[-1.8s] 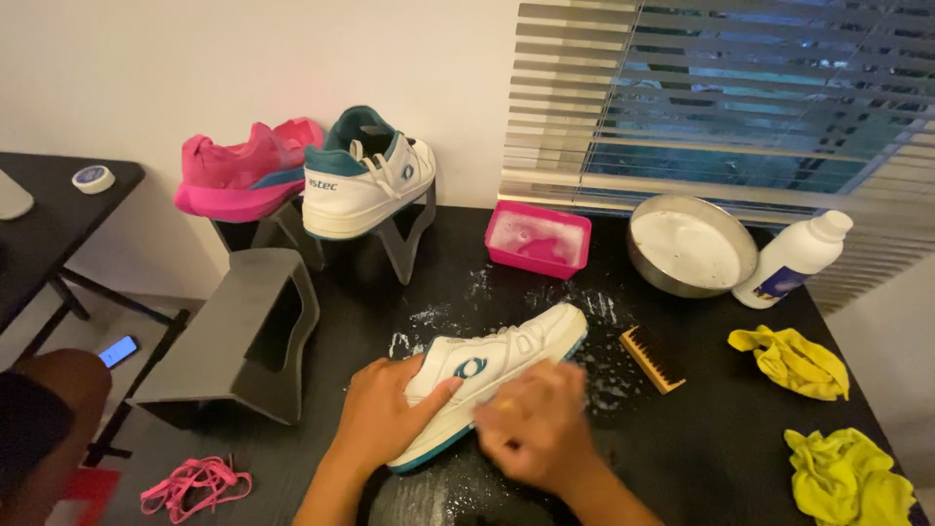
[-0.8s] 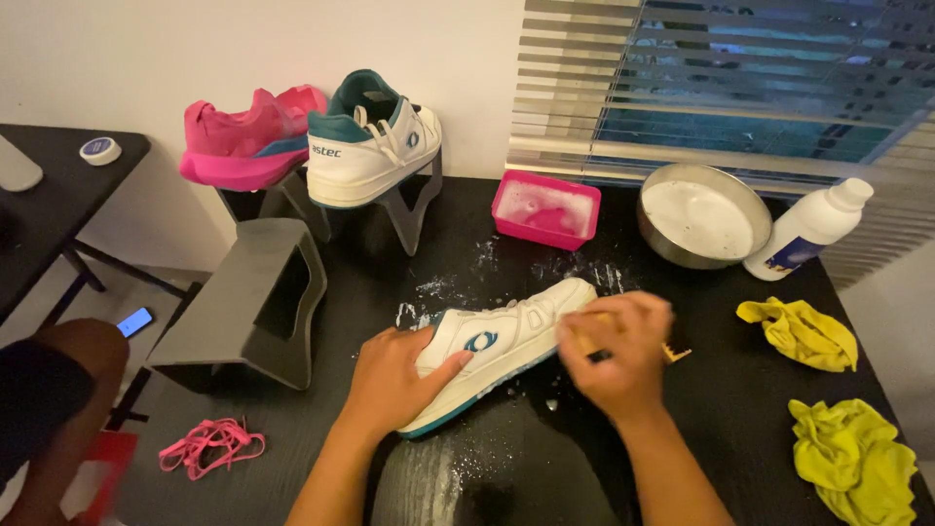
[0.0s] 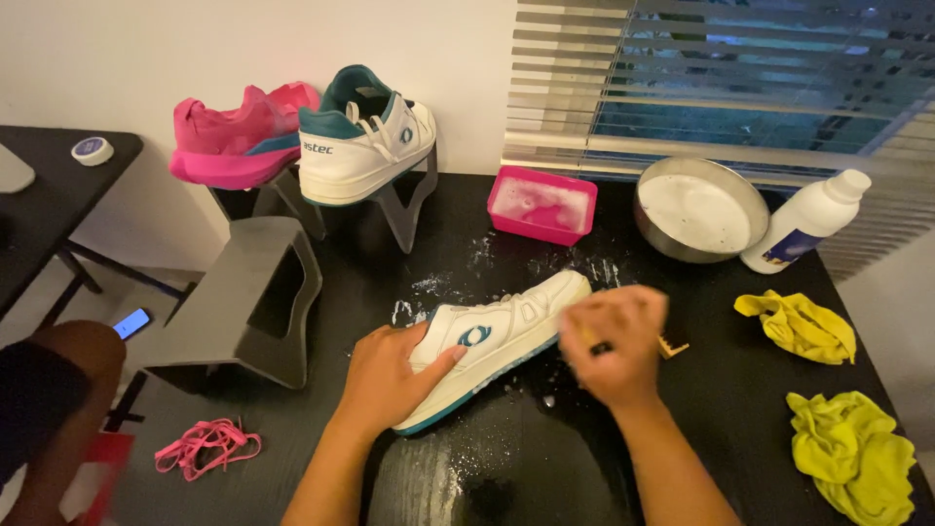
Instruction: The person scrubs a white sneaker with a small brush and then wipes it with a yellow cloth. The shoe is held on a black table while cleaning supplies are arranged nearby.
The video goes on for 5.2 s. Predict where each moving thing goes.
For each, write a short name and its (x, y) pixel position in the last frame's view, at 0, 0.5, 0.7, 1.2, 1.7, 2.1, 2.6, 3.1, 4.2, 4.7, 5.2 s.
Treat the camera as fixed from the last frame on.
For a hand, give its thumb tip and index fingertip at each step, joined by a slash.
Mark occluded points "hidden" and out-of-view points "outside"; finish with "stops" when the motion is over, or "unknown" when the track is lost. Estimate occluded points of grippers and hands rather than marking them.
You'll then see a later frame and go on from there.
wooden brush with blue bristles: (602, 326) (575, 341) (509, 367) (584, 322) (627, 306) (635, 297) (613, 318) (627, 299) (565, 344) (589, 329) (562, 371)
right hand: (565, 319)/(571, 315) (536, 330)/(546, 343) (481, 396)/(469, 397) (548, 321)/(557, 315) (601, 297)/(602, 295) (609, 291)/(612, 291) (582, 314)/(584, 314) (601, 288)/(602, 285) (532, 345)/(534, 351) (554, 316)/(556, 318) (523, 371)/(526, 360)

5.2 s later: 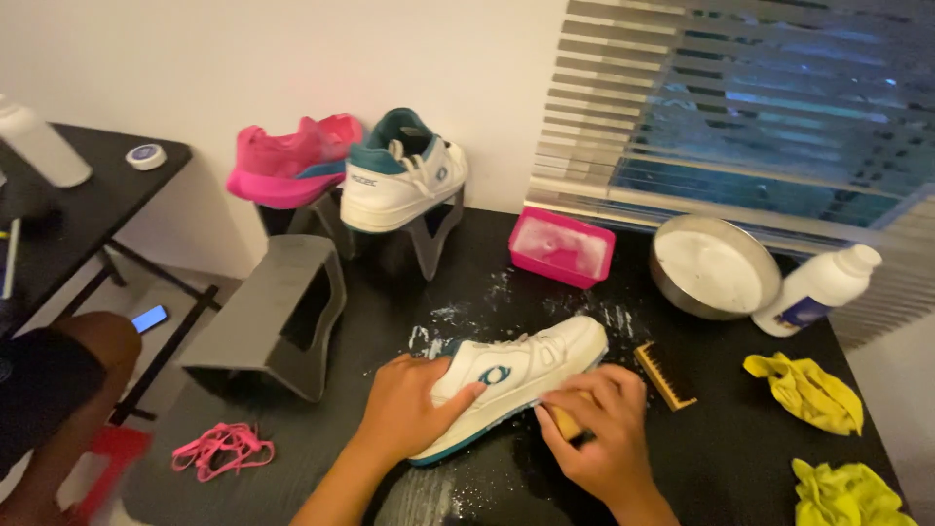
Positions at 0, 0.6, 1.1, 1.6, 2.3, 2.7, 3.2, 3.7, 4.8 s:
wooden brush with blue bristles: (576, 413) (600, 502) (582, 514) (585, 478) (538, 417) (548, 394) (526, 420) (566, 384) (612, 365)
right hand: (537, 409)/(542, 399) (557, 495)/(562, 485) (544, 508)/(550, 497) (543, 471)/(550, 462) (501, 414)/(513, 410) (513, 393)/(524, 386) (490, 426)/(502, 415) (533, 385)/(538, 374) (578, 356)/(584, 352)

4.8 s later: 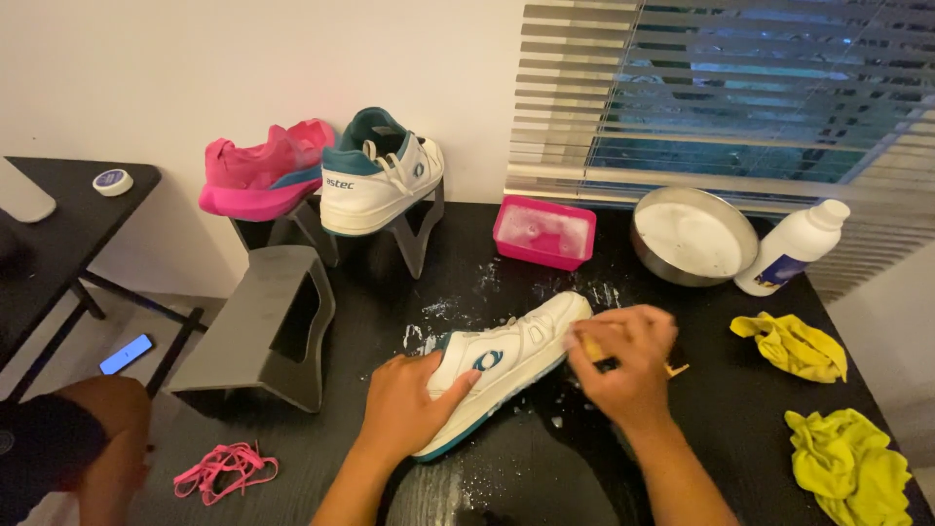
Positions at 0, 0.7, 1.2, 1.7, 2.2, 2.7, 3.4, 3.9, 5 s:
wooden brush with blue bristles: (602, 342) (564, 367) (629, 334) (631, 344) (630, 331) (546, 406) (547, 397) (546, 411) (557, 394)
right hand: (568, 337)/(574, 332) (524, 377)/(519, 383) (604, 328)/(603, 315) (618, 342)/(611, 332) (615, 319)/(610, 315) (507, 429)/(508, 416) (509, 410)/(513, 402) (503, 414)/(510, 417) (519, 393)/(519, 398)

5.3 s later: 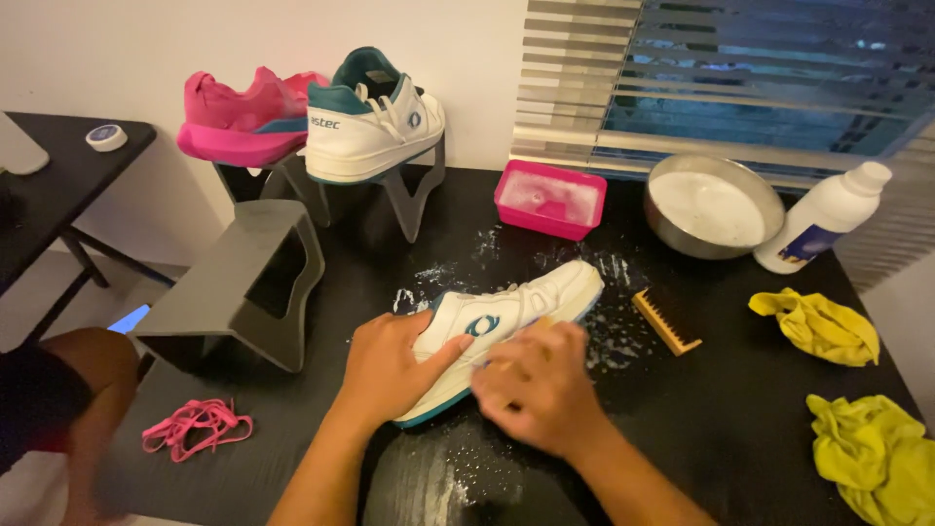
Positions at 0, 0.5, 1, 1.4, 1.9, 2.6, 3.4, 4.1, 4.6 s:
wooden brush with blue bristles: (523, 367) (563, 337) (595, 325) (592, 323) (608, 326) (498, 382) (545, 357) (529, 366) (567, 337)
right hand: (483, 388)/(482, 382) (522, 337)/(523, 336) (557, 311)/(562, 319) (552, 311)/(562, 314) (568, 312)/(579, 316) (456, 402)/(460, 400) (504, 351)/(516, 359) (488, 373)/(484, 370) (526, 339)/(525, 343)

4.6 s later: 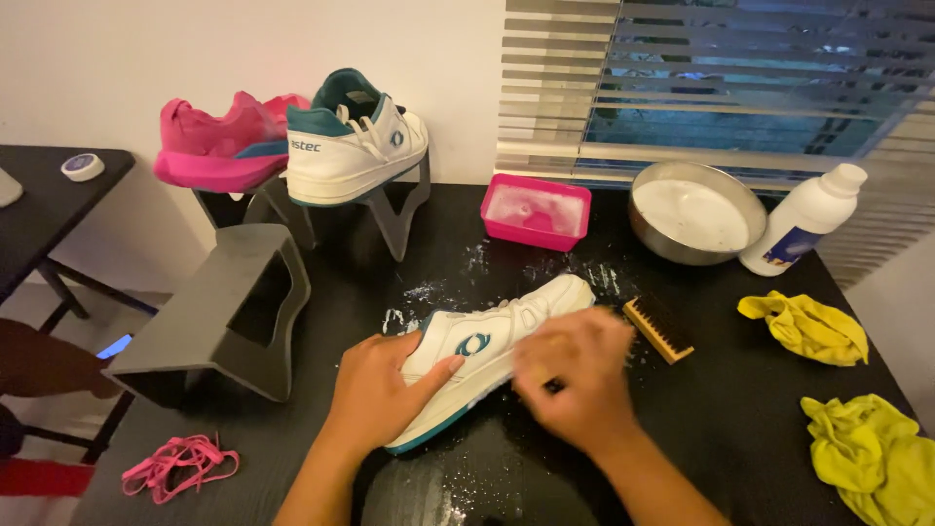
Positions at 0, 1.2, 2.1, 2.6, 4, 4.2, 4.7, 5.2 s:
wooden brush with blue bristles: (561, 355) (499, 383) (548, 358) (577, 338) (640, 310) (577, 347) (512, 381) (594, 327)
right hand: (520, 358)/(519, 362) (472, 410)/(463, 411) (506, 364)/(516, 366) (536, 339)/(544, 341) (623, 297)/(622, 296) (538, 348)/(542, 341) (472, 398)/(470, 386) (550, 333)/(564, 327)

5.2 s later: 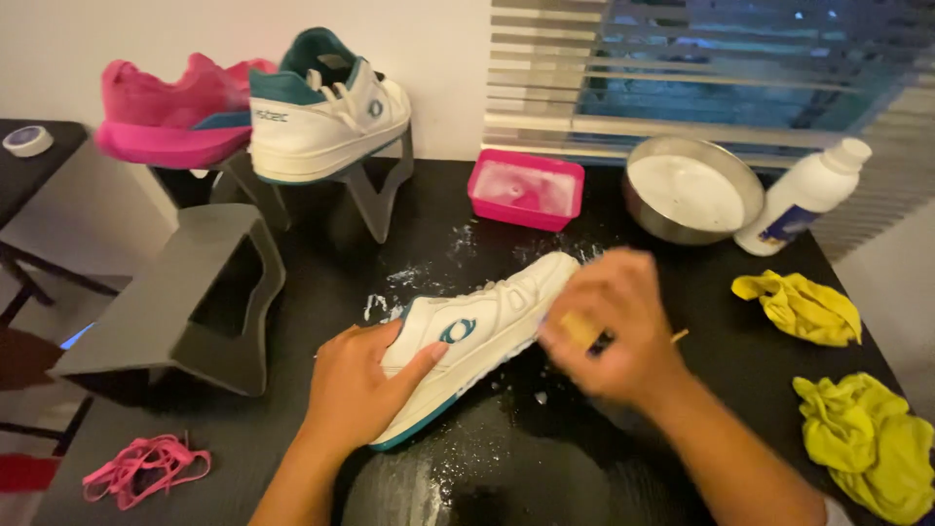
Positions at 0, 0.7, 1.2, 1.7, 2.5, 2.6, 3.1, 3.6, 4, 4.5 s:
wooden brush with blue bristles: (589, 319) (685, 273) (520, 368) (534, 336) (496, 378) (531, 356) (493, 376) (497, 364) (514, 367) (572, 334)
left hand: (440, 347)/(388, 374) (444, 351)/(382, 376) (445, 349)/(383, 376) (428, 340)/(378, 378) (429, 340)/(376, 377) (431, 345)/(385, 379) (427, 338)/(372, 375) (429, 344)/(379, 380) (427, 340)/(373, 377) (428, 342)/(369, 371)
right hand: (542, 325)/(557, 319) (745, 269)/(706, 254) (481, 400)/(484, 382) (482, 381)/(488, 356) (456, 435)/(451, 426) (483, 388)/(486, 373) (454, 437)/(447, 418) (454, 426)/(450, 405) (479, 403)/(473, 383) (533, 338)/(539, 329)

